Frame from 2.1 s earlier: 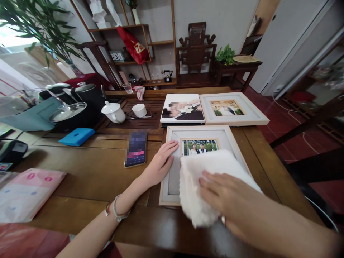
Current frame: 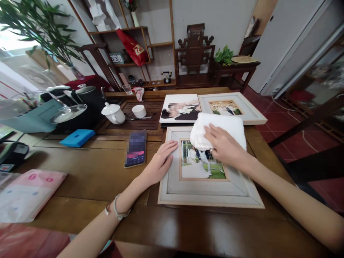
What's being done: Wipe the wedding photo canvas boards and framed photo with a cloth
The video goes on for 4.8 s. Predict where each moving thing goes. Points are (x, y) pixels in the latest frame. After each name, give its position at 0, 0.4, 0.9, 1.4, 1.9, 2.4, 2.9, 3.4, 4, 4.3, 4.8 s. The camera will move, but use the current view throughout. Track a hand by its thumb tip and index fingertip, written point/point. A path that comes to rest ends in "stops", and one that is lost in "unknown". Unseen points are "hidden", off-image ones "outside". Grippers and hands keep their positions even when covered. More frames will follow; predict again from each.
white cleaning cloth: (219, 133) (219, 204) (217, 132) (214, 187) (194, 202) (214, 158) (186, 132) (223, 154) (223, 134) (231, 148) (222, 149)
right hand: (216, 146)/(205, 137) (224, 220)/(198, 203) (214, 144)/(203, 134) (215, 196)/(197, 185) (174, 215)/(171, 211) (207, 162)/(200, 162) (190, 143)/(177, 140) (226, 172)/(208, 165) (233, 143)/(217, 136) (229, 161)/(220, 158) (222, 156)/(213, 152)

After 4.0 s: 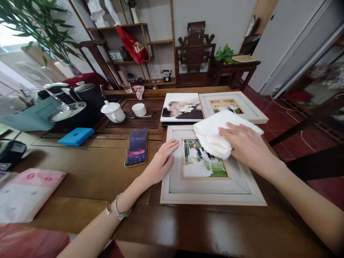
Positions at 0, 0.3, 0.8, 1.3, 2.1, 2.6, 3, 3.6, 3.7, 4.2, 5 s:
white cleaning cloth: (225, 133) (233, 147) (224, 148) (234, 169) (222, 152) (217, 172) (216, 152) (213, 147) (208, 161) (198, 197) (206, 181)
right hand: (235, 142)/(219, 135) (230, 160)/(222, 157) (223, 155)/(215, 151) (231, 179)/(211, 163) (218, 160)/(206, 154) (218, 182)/(199, 168) (211, 166)/(199, 154) (201, 164)/(197, 152) (193, 177)/(191, 163) (186, 212)/(175, 197) (199, 207)/(179, 183)

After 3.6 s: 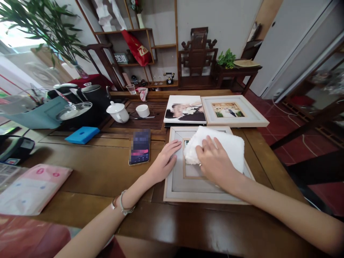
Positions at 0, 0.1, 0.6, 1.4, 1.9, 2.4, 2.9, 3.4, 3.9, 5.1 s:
white cleaning cloth: (215, 148) (210, 162) (200, 195) (208, 181) (194, 132) (222, 132) (215, 180) (219, 128) (227, 183) (224, 131)
right hand: (203, 164)/(199, 152) (195, 176)/(193, 163) (188, 209)/(178, 195) (201, 205)/(182, 181) (195, 142)/(181, 133) (225, 143)/(206, 135) (221, 197)/(194, 190) (215, 138)/(202, 127) (231, 203)/(200, 185) (225, 143)/(211, 130)

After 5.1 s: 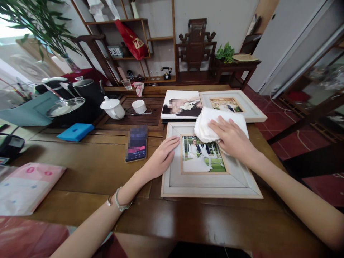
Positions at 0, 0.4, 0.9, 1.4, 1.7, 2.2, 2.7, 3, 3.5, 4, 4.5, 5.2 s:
white cleaning cloth: (221, 126) (242, 183) (222, 127) (236, 195) (221, 138) (222, 187) (218, 132) (219, 141) (213, 162) (207, 157) (201, 186) (190, 132)
right hand: (222, 138)/(209, 125) (250, 203)/(221, 186) (225, 138)/(212, 128) (246, 219)/(220, 206) (217, 147)/(209, 142) (235, 202)/(202, 189) (219, 142)/(206, 132) (217, 154)/(204, 148) (216, 171)/(203, 165) (195, 168)/(190, 162) (194, 205)/(185, 191) (192, 139)/(181, 137)

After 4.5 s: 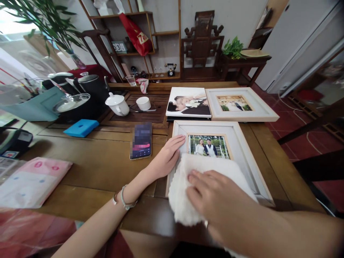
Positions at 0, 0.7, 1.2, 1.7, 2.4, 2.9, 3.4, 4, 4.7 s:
white cleaning cloth: (209, 188) (197, 130) (232, 145) (225, 146) (247, 186) (231, 126) (233, 133) (236, 143) (223, 138)
right hand: (201, 207)/(191, 192) (199, 138)/(187, 136) (237, 160)/(216, 154) (223, 155)/(207, 148) (250, 205)/(216, 188) (233, 138)/(220, 126) unknown

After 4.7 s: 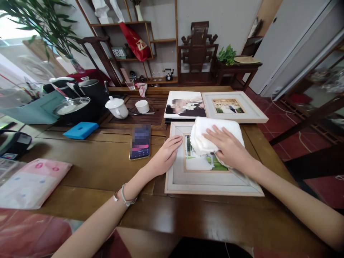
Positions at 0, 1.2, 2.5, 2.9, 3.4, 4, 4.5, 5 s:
white cleaning cloth: (217, 138) (203, 178) (215, 149) (217, 156) (210, 192) (217, 131) (211, 189) (223, 130)
right hand: (219, 149)/(202, 136) (191, 193)/(183, 174) (218, 158)/(197, 149) (218, 170)/(200, 159) (208, 210)/(188, 189) (213, 142)/(202, 133) (215, 202)/(194, 190) (222, 138)/(212, 137)

